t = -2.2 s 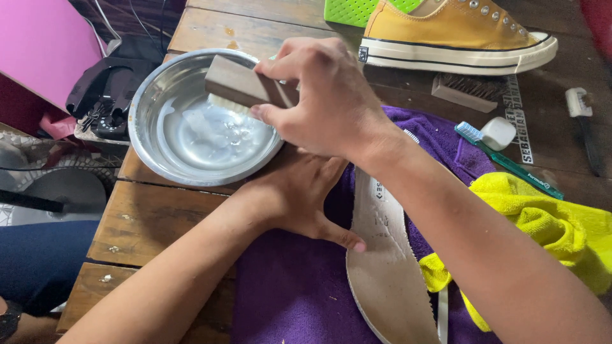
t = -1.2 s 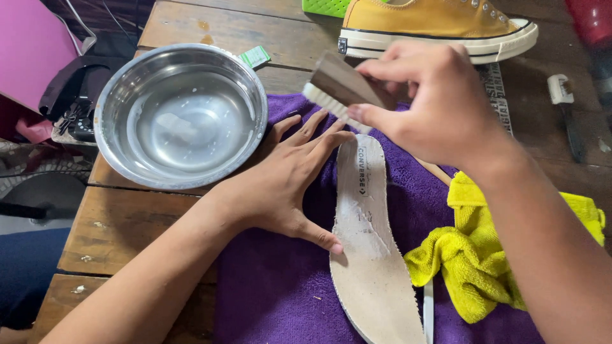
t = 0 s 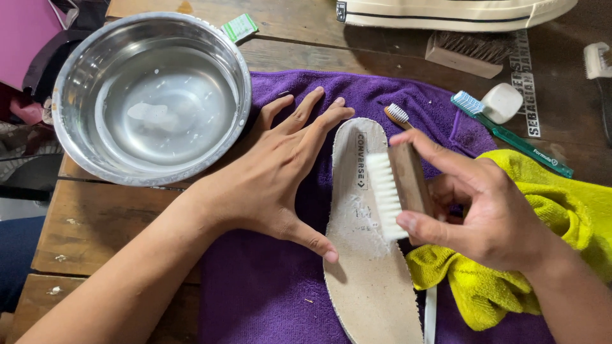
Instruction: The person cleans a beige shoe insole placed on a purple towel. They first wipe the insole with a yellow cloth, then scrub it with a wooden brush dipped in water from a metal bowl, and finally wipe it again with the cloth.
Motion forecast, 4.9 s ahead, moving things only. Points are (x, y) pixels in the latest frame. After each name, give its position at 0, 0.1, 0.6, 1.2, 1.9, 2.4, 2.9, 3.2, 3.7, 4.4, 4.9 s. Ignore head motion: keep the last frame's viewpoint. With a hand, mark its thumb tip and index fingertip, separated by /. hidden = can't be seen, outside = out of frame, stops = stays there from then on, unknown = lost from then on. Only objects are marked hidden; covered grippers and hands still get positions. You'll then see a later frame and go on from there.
wooden brush with white bristles: (400, 189) (394, 176) (388, 184) (380, 183) (393, 232) (395, 233) (404, 227) (407, 190) (391, 179) (383, 219) (381, 217)
beige shoe insole: (366, 235) (366, 236) (366, 234) (367, 237) (367, 236) (367, 232) (366, 220) (359, 199) (354, 211) (351, 209) (349, 209)
left hand: (331, 268)/(349, 115) (334, 269)/(359, 123) (335, 274)/(361, 127) (336, 274)/(362, 128) (334, 272)/(355, 118) (359, 180)/(359, 116) (357, 133)/(364, 109) (346, 112)/(343, 74) (347, 294)/(379, 123) (344, 296)/(366, 113) (325, 305)/(368, 123)
right hand: (401, 222)/(393, 140) (395, 205)/(397, 124) (391, 220)/(388, 134) (382, 221)/(376, 138) (400, 274)/(375, 194) (397, 270)/(371, 196) (411, 262)/(387, 174) (410, 231)/(404, 136) (392, 205)/(400, 134) (380, 247)/(366, 178) (376, 251)/(372, 189)

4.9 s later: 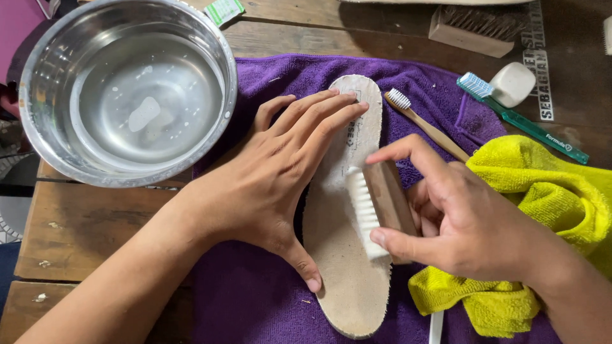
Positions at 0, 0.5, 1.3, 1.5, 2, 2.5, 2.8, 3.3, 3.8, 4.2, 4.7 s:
wooden brush with white bristles: (381, 210) (392, 252) (382, 242) (384, 235) (394, 229) (386, 252) (385, 268) (379, 239) (382, 289) (374, 259) (376, 215)
left hand: (321, 307)/(363, 110) (323, 309)/(370, 116) (317, 308)/(375, 117) (313, 310)/(378, 122) (323, 311)/(379, 123) (330, 310)/(379, 125) (329, 311)/(379, 127) (327, 312)/(374, 123) (327, 314)/(372, 118) stops
right hand: (375, 247)/(370, 181) (389, 283)/(372, 213) (378, 281)/(360, 213) (379, 267)/(363, 207) (390, 255)/(369, 189) (385, 285)/(361, 213) (387, 302)/(363, 227) (368, 281)/(360, 210) (369, 325)/(358, 254) (362, 278)/(351, 218) (367, 244)/(357, 185)

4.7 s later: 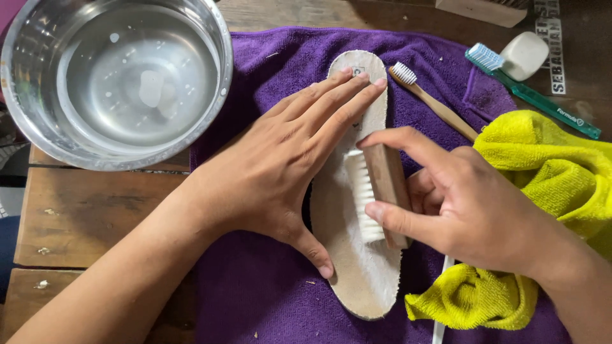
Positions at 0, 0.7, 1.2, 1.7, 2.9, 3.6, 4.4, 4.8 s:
wooden brush with white bristles: (381, 195) (376, 195) (387, 256) (399, 219) (382, 273) (390, 207) (400, 117) (384, 102)
left hand: (333, 293)/(375, 87) (332, 293)/(376, 88) (332, 294)/(377, 91) (332, 292)/(380, 92) (328, 292)/(379, 89) (338, 277)/(374, 72) (335, 253)/(355, 61) (337, 254)/(350, 58)
right hand: (372, 225)/(361, 165) (367, 223)/(360, 167) (380, 272)/(361, 218) (389, 252)/(374, 201) (379, 296)/(349, 234) (381, 233)/(365, 166) (383, 129)/(403, 86) (369, 108)/(391, 70)

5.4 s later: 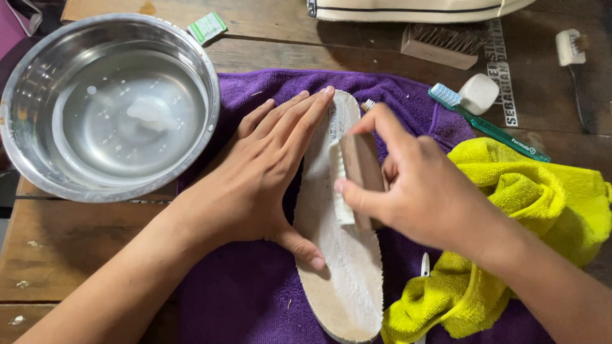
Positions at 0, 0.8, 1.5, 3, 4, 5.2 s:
wooden brush with white bristles: (359, 180) (348, 119) (345, 218) (371, 264) (351, 316) (342, 257)
left hand: (321, 285)/(329, 97) (321, 285)/(321, 98) (317, 284)/(323, 97) (316, 283)/(332, 108) (307, 312)/(349, 134) (308, 317)/(348, 139)
right hand: (338, 177)/(359, 142) (330, 121)/(347, 95) (320, 232)/(334, 193) (351, 273)/(358, 231) (334, 332)/(338, 272) (321, 290)/(336, 229)

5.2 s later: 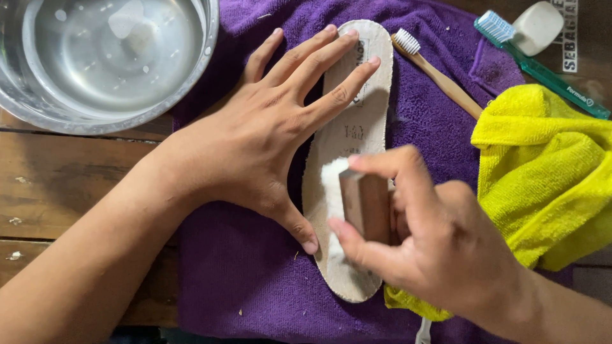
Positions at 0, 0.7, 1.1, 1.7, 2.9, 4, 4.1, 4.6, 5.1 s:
wooden brush with white bristles: (359, 208) (353, 253) (356, 234) (351, 255) outside (107, 26) (110, 27) (110, 21) (175, 34)
beige shoe insole: (346, 161) (349, 160) (350, 162) (352, 168) (369, 166) (367, 180) (367, 180) (367, 179) (366, 165)
left hand: (317, 268)/(376, 66) (316, 268)/(379, 63) (309, 238)/(373, 47) (312, 236)/(379, 43) (333, 237)/(379, 86) (328, 239)/(370, 100) (329, 238)/(371, 98) (330, 237)/(349, 124) (326, 233)/(355, 82)
right hand: (333, 241)/(354, 176) (328, 275)/(339, 213) (331, 256)/(336, 202) (330, 270)/(333, 212) outside (142, 12)/(101, 3) (146, 13)/(97, 6) outside (203, 3)/(164, 31)

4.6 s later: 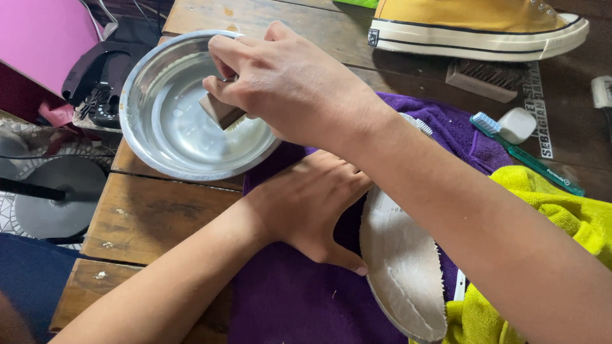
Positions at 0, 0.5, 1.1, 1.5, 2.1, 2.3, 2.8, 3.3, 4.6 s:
wooden brush with white bristles: (223, 108) (272, 122) (338, 71) (431, 209) (412, 246) (406, 252) (397, 269) (395, 238) (398, 279)
beige shoe insole: (397, 231) (396, 220) (399, 221) (402, 223) (401, 220) (402, 221) (401, 215) stops
left hand: (367, 278)/(382, 187) (360, 276)/(388, 158) (367, 283)/(387, 146) (365, 277)/(392, 130) (367, 262)/(392, 127) (368, 261)/(392, 127) (369, 260)/(392, 127) (368, 259)/(393, 127) (365, 241)/(393, 125)
right hand: (254, 94)/(217, 94) (292, 104)/(266, 120) (348, 88)/(336, 43) (423, 195)/(441, 119) (431, 297)/(400, 204) (413, 304)/(391, 204) (402, 314)/(378, 255) (382, 278)/(381, 220) (397, 268)/(376, 262)

